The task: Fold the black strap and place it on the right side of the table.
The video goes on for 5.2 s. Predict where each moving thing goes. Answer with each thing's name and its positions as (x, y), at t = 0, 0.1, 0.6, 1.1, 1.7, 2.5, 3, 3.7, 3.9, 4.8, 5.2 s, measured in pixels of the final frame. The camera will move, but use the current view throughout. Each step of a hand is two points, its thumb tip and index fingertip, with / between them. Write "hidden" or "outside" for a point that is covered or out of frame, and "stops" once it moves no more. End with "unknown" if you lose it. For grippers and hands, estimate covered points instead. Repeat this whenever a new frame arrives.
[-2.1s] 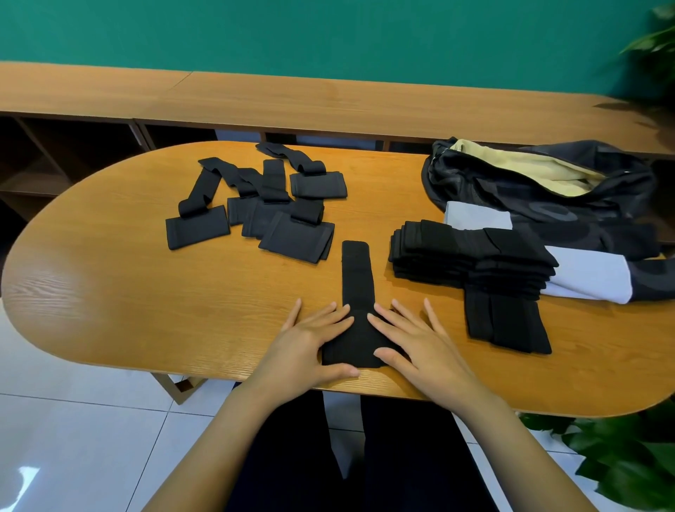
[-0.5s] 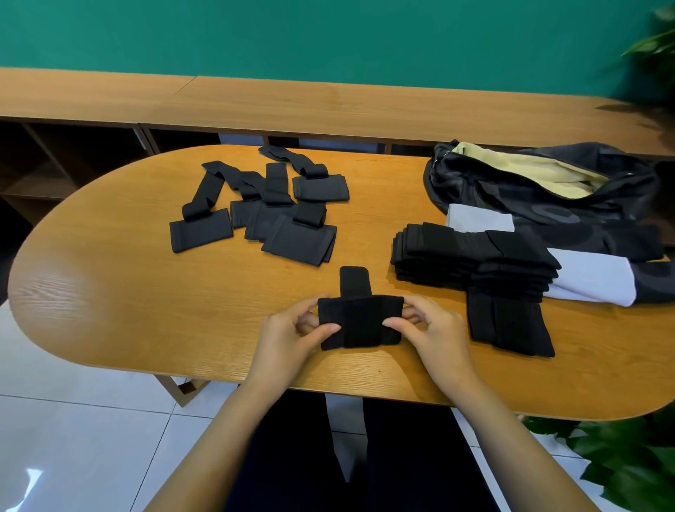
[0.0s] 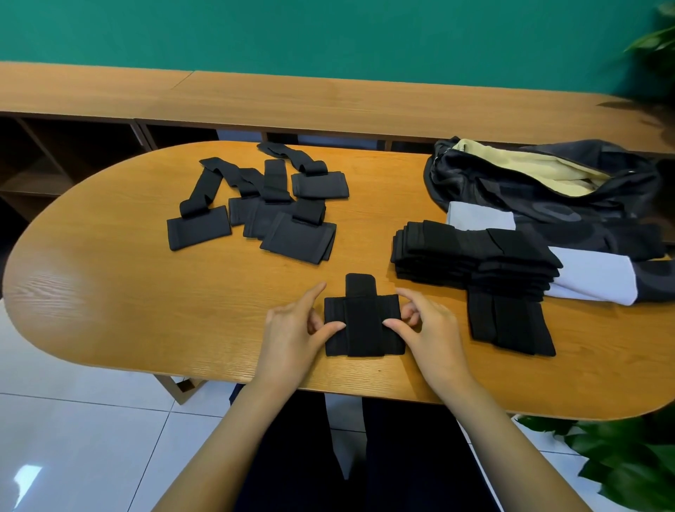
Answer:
black strap: (363, 324) (363, 325) (361, 328) (357, 330) (357, 324) (356, 309) (357, 314) (359, 318) (374, 322) (465, 309) (516, 321)
left hand: (343, 322)/(325, 278) (344, 313)/(331, 280) (349, 304)/(354, 274) (350, 362)/(350, 313) (347, 334)/(345, 313) (341, 298)/(336, 274) (337, 294)/(335, 275) (361, 340)/(353, 298) (378, 345)/(371, 300) (456, 311)/(454, 289) (518, 342)/(506, 308)
right hand: (382, 321)/(394, 287) (386, 318)/(394, 286) (376, 325)/(373, 294) (367, 354)/(358, 311) (376, 330)/(369, 315) (377, 297)/(378, 275) (378, 292)/(379, 273) (368, 336)/(363, 300) (381, 349)/(382, 313) (500, 315)/(493, 294) (547, 351)/(540, 328)

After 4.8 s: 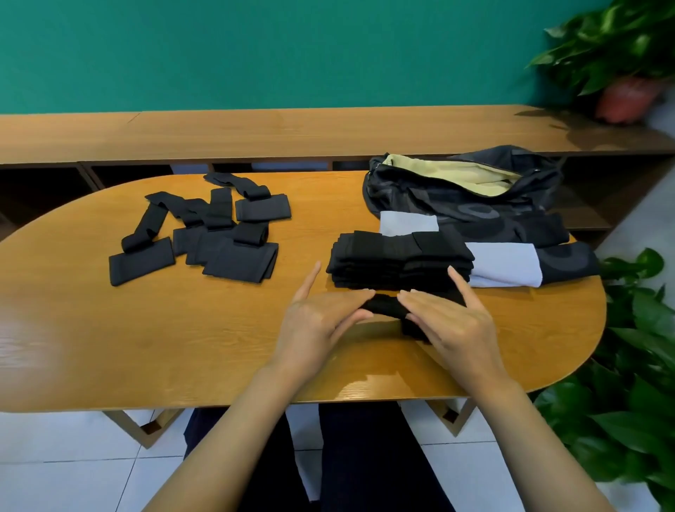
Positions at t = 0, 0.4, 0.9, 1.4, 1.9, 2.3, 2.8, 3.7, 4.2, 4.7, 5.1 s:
black strap: (384, 307) (441, 313) (432, 308) (439, 309) stops
black strap: (241, 261) (241, 261) (241, 261) (241, 261) (241, 262) (258, 283) (274, 313) (280, 315) (287, 318) (289, 320) (294, 329)
black strap: hidden hidden hidden hidden hidden (224, 258) (225, 270) (186, 270) (204, 280) (186, 269) (174, 267)
black strap: (263, 208) (263, 208) (263, 208) (263, 208) (263, 208) (263, 208) (263, 208) (263, 208) (263, 208) (263, 208) (247, 225)
black strap: (207, 244) (207, 244) (207, 244) (207, 244) (207, 244) (207, 244) (207, 244) (190, 242) (220, 234) (220, 231) (201, 216)
left hand: (369, 309)/(370, 289) (436, 331)/(429, 303) (414, 317)/(400, 286) (272, 296)/(276, 286) (227, 286)/(222, 270) (226, 298)/(225, 278) (243, 294)/(242, 274) (258, 244)/(262, 237) (193, 241)/(197, 247) (274, 251)/(272, 240) (242, 244)/(238, 248)
right hand: (412, 308)/(405, 290) (465, 336)/(464, 317) (448, 319)/(442, 300) (304, 309)/(300, 297) (239, 297)/(238, 281) (270, 318)/(270, 298) (276, 337)/(274, 304) (249, 289)/(262, 268) (260, 296)/(274, 275) (262, 298)/(276, 274) (265, 305)/(286, 292)

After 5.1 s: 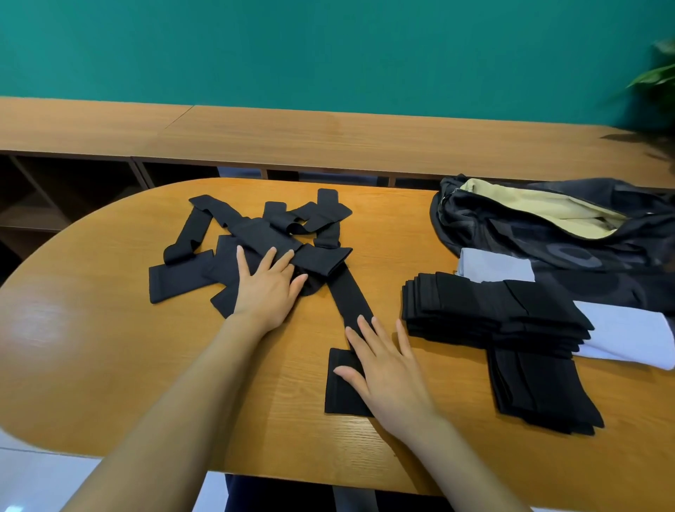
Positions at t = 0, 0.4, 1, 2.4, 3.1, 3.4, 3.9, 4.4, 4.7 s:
black strap: (359, 381) (366, 386) (362, 371) (374, 366) (386, 370) (387, 367) (367, 382) (373, 392) (372, 397)
black strap: (234, 299) (234, 304) (250, 313) (241, 322) (226, 355) (245, 366) (240, 358) stops
black strap: (322, 260) (332, 266) (322, 243) (306, 247) (278, 287) (284, 292) (272, 297) stops
black strap: (262, 236) (258, 238) (257, 233) (254, 234) (235, 243) stops
left hand: (304, 273)/(295, 273) (311, 285)/(304, 266) (288, 253)/(316, 233) (277, 259)/(301, 236) (257, 289)/(274, 262) (251, 304)/(275, 268) (324, 374)/(333, 343) (354, 412)/(352, 374) (357, 421)/(352, 380)
right hand: (335, 357)/(349, 333) (331, 337)/(343, 298) (311, 302)/(327, 270) (301, 294)/(316, 265) (333, 285)/(347, 257) (337, 342)/(349, 299) (366, 373)/(361, 330) (380, 427)/(372, 369) (394, 410)/(382, 386)

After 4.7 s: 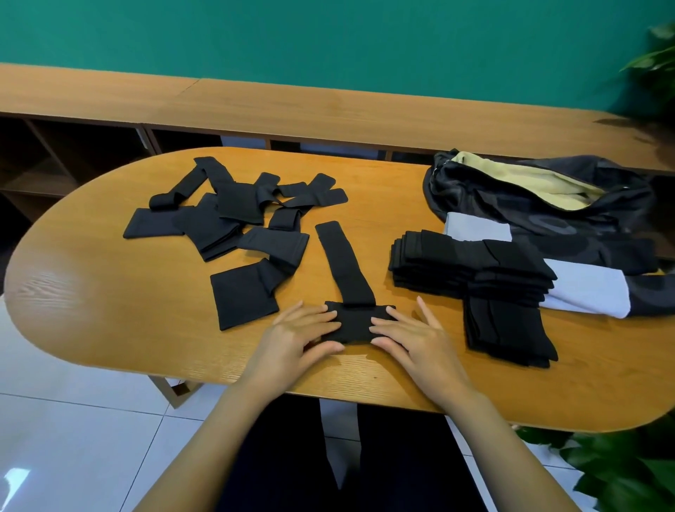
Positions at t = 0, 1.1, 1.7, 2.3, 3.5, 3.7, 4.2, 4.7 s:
left hand: (343, 344)/(341, 317) (329, 345)/(331, 319) (332, 331)/(331, 315) (331, 322)/(310, 282) (341, 343)/(342, 317) (340, 349)/(339, 319) (326, 338)/(333, 317) (327, 325)/(315, 284)
right hand: (375, 336)/(367, 324) (361, 365)/(358, 321) (385, 338)/(376, 323) (370, 317)/(383, 297) (362, 348)/(354, 321) (366, 339)/(360, 324) (366, 336)/(370, 317) (374, 318)/(385, 295)

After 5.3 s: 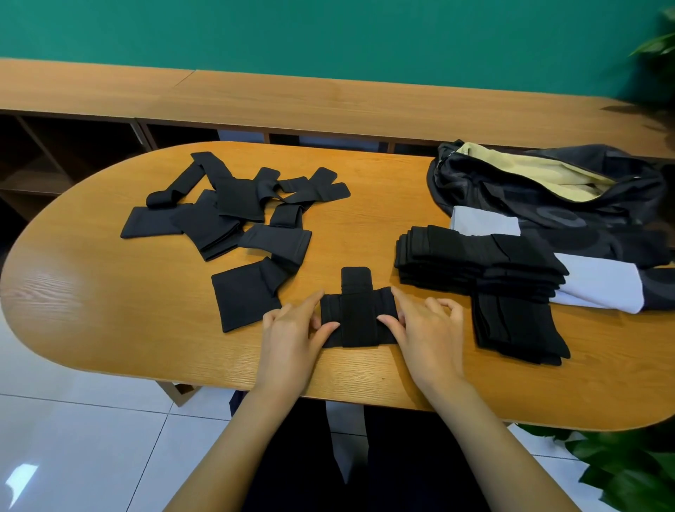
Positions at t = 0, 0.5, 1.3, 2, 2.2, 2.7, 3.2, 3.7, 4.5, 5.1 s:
black strap: (360, 318) (358, 319) (359, 328) (358, 323) (358, 328) (353, 322) (353, 327) (355, 327) (402, 339) (527, 304)
left hand: (337, 324)/(323, 286) (354, 338)/(343, 295) (352, 319)/(354, 289) (340, 331)/(342, 311) (339, 335)/(338, 307) (331, 327)/(313, 277) (338, 331)/(331, 303) (350, 342)/(339, 318) (388, 364)/(376, 333) (474, 296)/(479, 278)
right hand: (380, 316)/(395, 292) (370, 331)/(369, 300) (370, 356)/(365, 310) (372, 336)/(378, 309) (385, 327)/(385, 310) (375, 313)/(384, 284) (375, 319)/(378, 302) (371, 338)/(371, 314) (433, 341)/(427, 325) (554, 311)/(549, 293)

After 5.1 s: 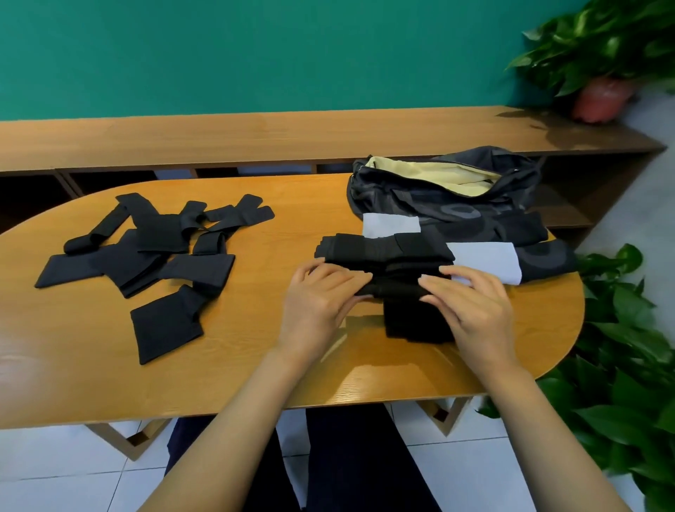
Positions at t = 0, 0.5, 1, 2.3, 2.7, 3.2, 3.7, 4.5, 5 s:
black strap: (395, 288) (418, 304) (401, 304) stops
black strap: (166, 326) (166, 326) (166, 326) (255, 326) (285, 327) (290, 327) (294, 332) (305, 346) (308, 360)
black strap: (197, 270) (197, 270) (197, 270) (197, 270) (224, 265) (205, 276) (180, 280) (178, 281) (182, 291)
left hand: (361, 290)/(366, 273) (397, 320)/(382, 283) (349, 306)/(353, 291) (226, 313)/(239, 305) (216, 293)/(220, 276) (206, 295)/(205, 286) (207, 297)/(201, 278) (219, 272)/(218, 253) (221, 273)/(220, 264)
right hand: (428, 292)/(425, 276) (444, 311)/(451, 299) (400, 307)/(396, 295) (259, 331)/(261, 309) (285, 326)/(294, 323) (289, 323)/(300, 307) (263, 330)/(273, 304) (226, 280)/(232, 262) (232, 276)/(239, 262)

